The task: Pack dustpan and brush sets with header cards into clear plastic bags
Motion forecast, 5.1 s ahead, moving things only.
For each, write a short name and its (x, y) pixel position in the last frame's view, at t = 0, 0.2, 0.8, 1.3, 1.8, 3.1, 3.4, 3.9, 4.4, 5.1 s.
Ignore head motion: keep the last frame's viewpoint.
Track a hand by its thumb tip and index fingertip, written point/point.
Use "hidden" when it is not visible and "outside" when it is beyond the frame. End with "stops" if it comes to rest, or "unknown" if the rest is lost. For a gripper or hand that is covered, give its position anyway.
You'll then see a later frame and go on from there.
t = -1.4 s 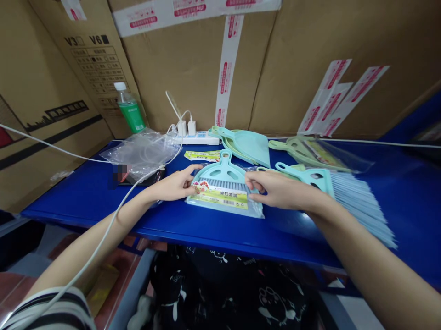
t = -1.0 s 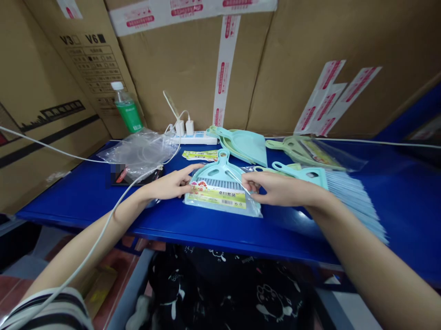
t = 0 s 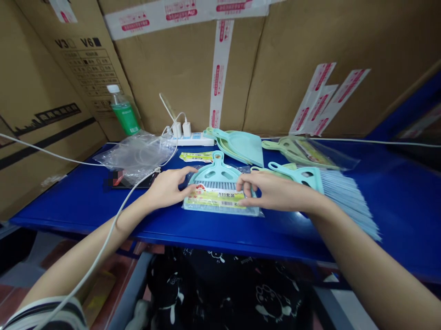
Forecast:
left hand: (198, 185)/(198, 174) (210, 197)/(205, 192) (203, 196)/(219, 199) (202, 196)/(213, 200) (188, 191)/(201, 199) (197, 194)/(185, 199) (193, 195)/(186, 200) (194, 193)/(186, 200) (190, 196)/(184, 200) (193, 194)/(185, 201)
right hand: (237, 202)/(240, 196) (242, 198)/(240, 199) (238, 195)/(225, 202) (238, 197)/(223, 206) (242, 200)/(237, 206) (250, 199)/(249, 194) (251, 197)/(250, 193) (225, 192)/(238, 192) (239, 194)/(244, 190) (253, 196)/(246, 188)

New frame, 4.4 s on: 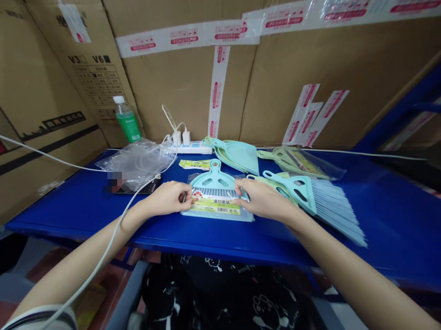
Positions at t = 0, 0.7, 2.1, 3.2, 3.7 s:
left hand: (189, 202)/(183, 206) (193, 201)/(185, 207) (191, 202)/(184, 208) (192, 201)/(205, 206) (187, 195)/(200, 205)
right hand: (236, 201)/(241, 197) (249, 203)/(242, 196) (238, 203)/(255, 199) (237, 193)/(233, 193) (245, 201)/(230, 211)

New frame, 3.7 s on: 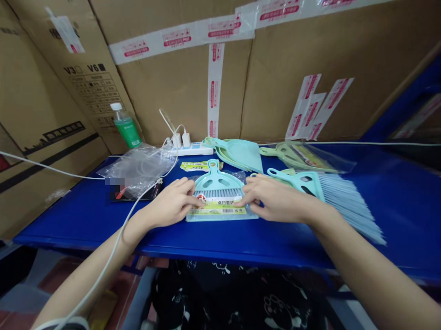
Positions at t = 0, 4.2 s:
bagged blue dustpan and brush set: (218, 193) (300, 149)
left hand: (190, 199)/(205, 208) (197, 196)/(208, 197)
right hand: (251, 202)/(236, 213) (319, 143)/(303, 147)

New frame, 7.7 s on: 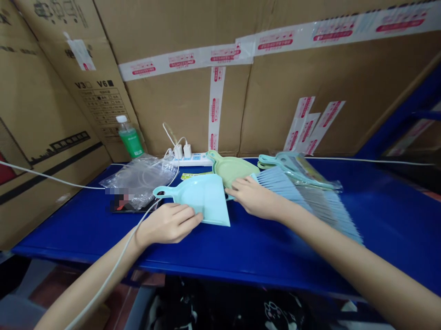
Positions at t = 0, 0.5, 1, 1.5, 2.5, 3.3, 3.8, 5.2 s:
light blue dustpan: (203, 199) (210, 212) (219, 217) (231, 230) (235, 223) (235, 222) (233, 227) (233, 225)
light blue hand brush: (265, 184) (275, 178) (259, 196) (236, 204) (234, 219) (232, 218) (228, 223) (227, 225)
left hand: (195, 220)/(200, 218) (201, 234)/(207, 233) (216, 240)/(224, 239) (189, 195)/(195, 189) (203, 198)/(208, 206) (206, 201)/(210, 205) (203, 202)/(207, 207) (204, 203)/(205, 209)
right hand: (238, 198)/(228, 197) (251, 191)/(239, 190) (229, 199)/(217, 193) (208, 207)/(198, 198) (218, 227)/(203, 202) (218, 225)/(203, 203) (225, 198)/(212, 189) (250, 212)/(257, 223)

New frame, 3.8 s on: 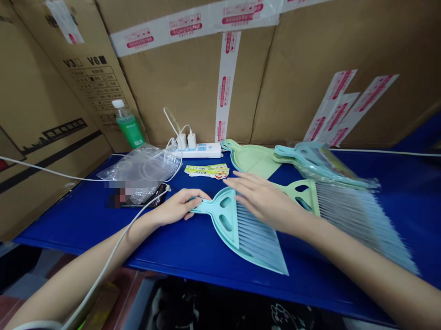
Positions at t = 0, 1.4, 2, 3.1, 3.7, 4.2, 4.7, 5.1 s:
green brush with grey bristles: (322, 203) (322, 203) (322, 203) (328, 200) (326, 212) (332, 216) (334, 215) (333, 203)
yellow header card: hidden (246, 198) (261, 225) (258, 231) stops
right hand: (234, 196)/(218, 185) (265, 213)/(273, 227) (254, 236)/(251, 226) (272, 195)/(274, 188) (287, 186)/(278, 187) (300, 188)/(289, 192) (300, 188)/(287, 190) (281, 189)/(274, 184)

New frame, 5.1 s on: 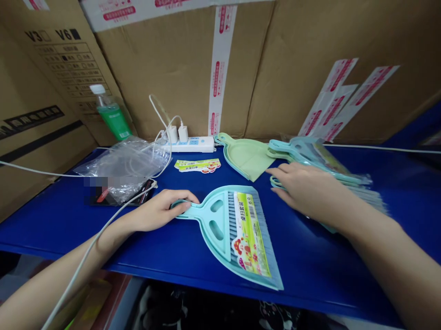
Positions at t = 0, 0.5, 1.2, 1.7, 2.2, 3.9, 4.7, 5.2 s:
light blue dustpan: (234, 231) (235, 232) (230, 209) (232, 197) (247, 197) hidden (259, 193) (248, 197)
light blue hand brush: (225, 225) (227, 226) (223, 206) (224, 194) (238, 195) hidden (251, 191) (241, 195)
green brush with grey bristles: (327, 202) (337, 199) stops
yellow header card: (249, 234) (252, 235) (246, 214) (248, 200) (263, 200) hidden (276, 193) (265, 198)
clear plastic bag: hidden hidden hidden hidden (135, 164) (188, 203) (185, 201) (185, 199)
left hand: (193, 205)/(199, 207) (196, 205)/(201, 210) (193, 192)/(198, 196) (189, 186)/(193, 191) (162, 178)/(159, 173) (176, 230)/(203, 230) (189, 221)/(209, 220) (190, 217)/(202, 218)
right hand: (273, 185)/(267, 180) (247, 186)/(245, 194) (244, 174)/(237, 168) (239, 185)/(232, 173) (255, 184)/(245, 170) unknown

